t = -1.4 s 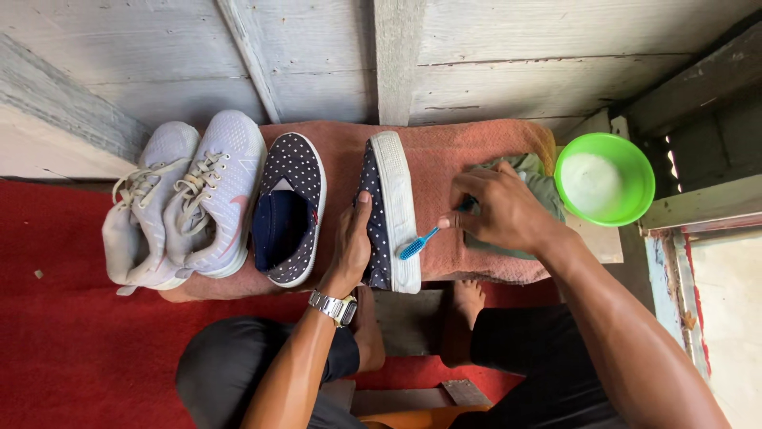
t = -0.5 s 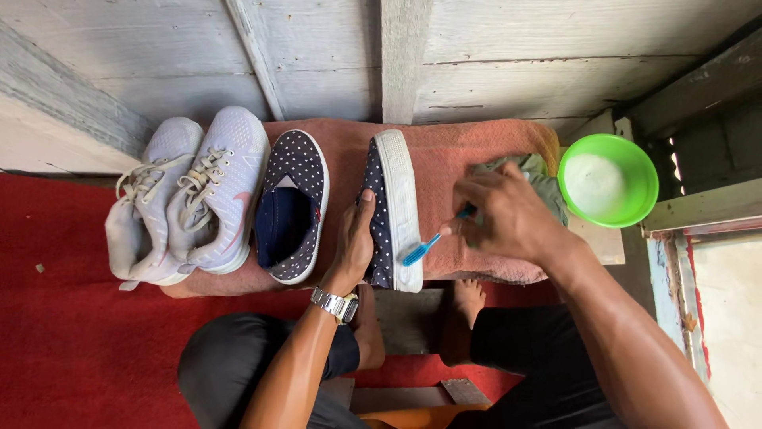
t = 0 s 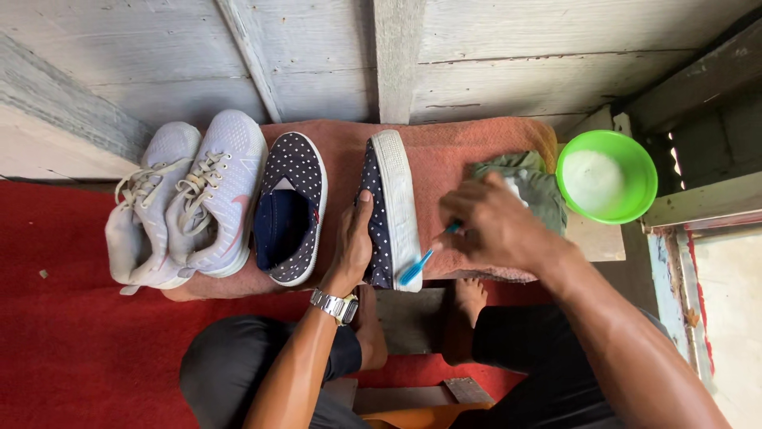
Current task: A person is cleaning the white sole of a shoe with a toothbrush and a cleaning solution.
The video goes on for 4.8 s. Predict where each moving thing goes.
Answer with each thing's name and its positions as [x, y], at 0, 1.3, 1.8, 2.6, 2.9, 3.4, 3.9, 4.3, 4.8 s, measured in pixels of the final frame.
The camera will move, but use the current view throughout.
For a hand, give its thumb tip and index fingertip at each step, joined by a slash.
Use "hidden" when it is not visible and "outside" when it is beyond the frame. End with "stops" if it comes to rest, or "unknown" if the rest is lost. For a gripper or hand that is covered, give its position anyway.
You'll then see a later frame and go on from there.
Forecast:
blue toothbrush: [431, 251] [435, 256] [441, 239] [428, 250] [428, 249] [432, 234] [429, 218] [430, 209] [430, 199]
left hand: [368, 189]/[370, 226] [369, 185]/[368, 221] [368, 182]/[371, 219] [371, 187]/[372, 178] [373, 193]/[376, 182] [369, 188]/[393, 196] [372, 184]/[381, 219] stops
right hand: [438, 252]/[445, 234] [453, 238]/[454, 226] [457, 236]/[463, 217] [442, 241]/[440, 226] [441, 244]/[443, 225] [450, 227]/[452, 209] [456, 225]/[444, 212] [456, 207]/[448, 196] [449, 208]/[447, 198]

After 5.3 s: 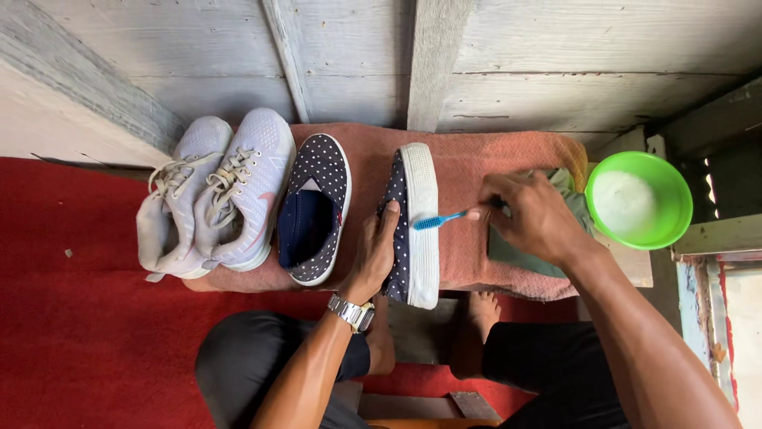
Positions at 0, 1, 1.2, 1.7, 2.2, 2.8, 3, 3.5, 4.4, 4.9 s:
blue toothbrush: [456, 216] [472, 176] [468, 181] [464, 175] [467, 160] [463, 160] [476, 136] [469, 161] [461, 157] [460, 159]
right hand: [476, 210]/[480, 203] [484, 184]/[496, 179] [483, 183]/[494, 181] [482, 173]/[491, 176] [482, 157]/[498, 166] [480, 154]/[495, 163] [491, 147]/[506, 149] [484, 175]/[497, 179] [475, 166]/[487, 171] [475, 172]/[481, 176]

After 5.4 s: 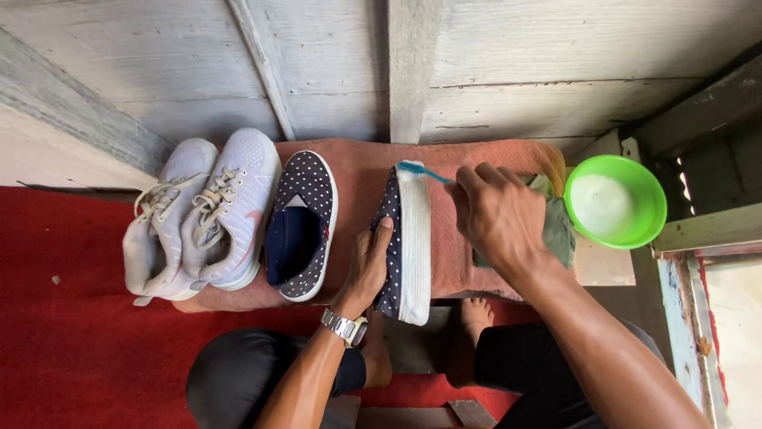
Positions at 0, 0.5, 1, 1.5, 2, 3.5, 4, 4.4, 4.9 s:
blue toothbrush: [438, 178] [459, 163] [451, 177] [455, 183] [453, 163] [437, 169] [437, 168] [440, 178] [441, 181]
right hand: [451, 185]/[465, 190] [479, 181]/[485, 185] [465, 197]/[472, 199] [476, 212]/[475, 207] [477, 183]/[486, 182] [453, 160]/[461, 164] [455, 166]/[459, 163] [455, 179]/[457, 179] [455, 171]/[459, 173]

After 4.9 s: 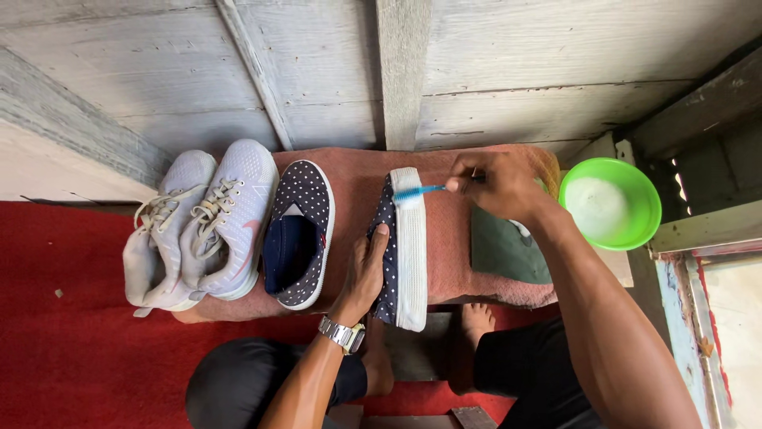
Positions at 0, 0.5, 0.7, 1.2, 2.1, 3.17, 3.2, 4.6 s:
blue toothbrush: [436, 188] [436, 189] [438, 184] [440, 186] [433, 173] [431, 170] [430, 173] [441, 165]
right hand: [450, 178]/[454, 180] [450, 182]/[453, 181] [452, 181]/[455, 180] [454, 188]/[457, 186] [450, 167]/[458, 170] [449, 166]/[451, 167] [447, 167]/[449, 171] [469, 173]/[467, 178]

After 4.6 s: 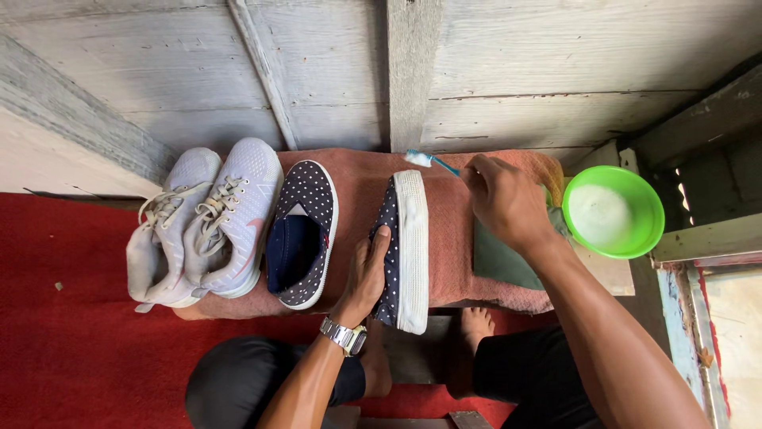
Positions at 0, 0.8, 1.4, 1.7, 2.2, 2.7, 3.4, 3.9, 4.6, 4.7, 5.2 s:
navy polka-dot slip-on shoe: [401, 250] [402, 249] [401, 249] [401, 253] [405, 251] [398, 235] [399, 237] [405, 236] [411, 239] [409, 238] [404, 236]
blue toothbrush: [446, 167] [446, 199] [443, 221] [451, 302] [444, 288] [539, 209] [620, 220] [614, 220] [466, 209] [461, 208] [454, 270]
left hand: [388, 226]/[388, 258] [389, 224]/[388, 257] [385, 226]/[385, 258] [389, 220]/[390, 257] [392, 224]/[393, 256] [373, 215]/[385, 245] [394, 220]/[377, 250] [411, 234]/[406, 240] [410, 228]/[406, 240] [409, 230]/[404, 242] [403, 228]/[396, 242]
right hand: [475, 176]/[472, 181] [474, 198]/[460, 202] [463, 214]/[457, 211] [469, 284]/[458, 289] [460, 272]/[454, 272] [560, 226]/[564, 241] [631, 229]/[636, 255] [617, 234]/[623, 246] [492, 221]/[484, 211] [485, 219]/[480, 210] [480, 257]/[470, 267]

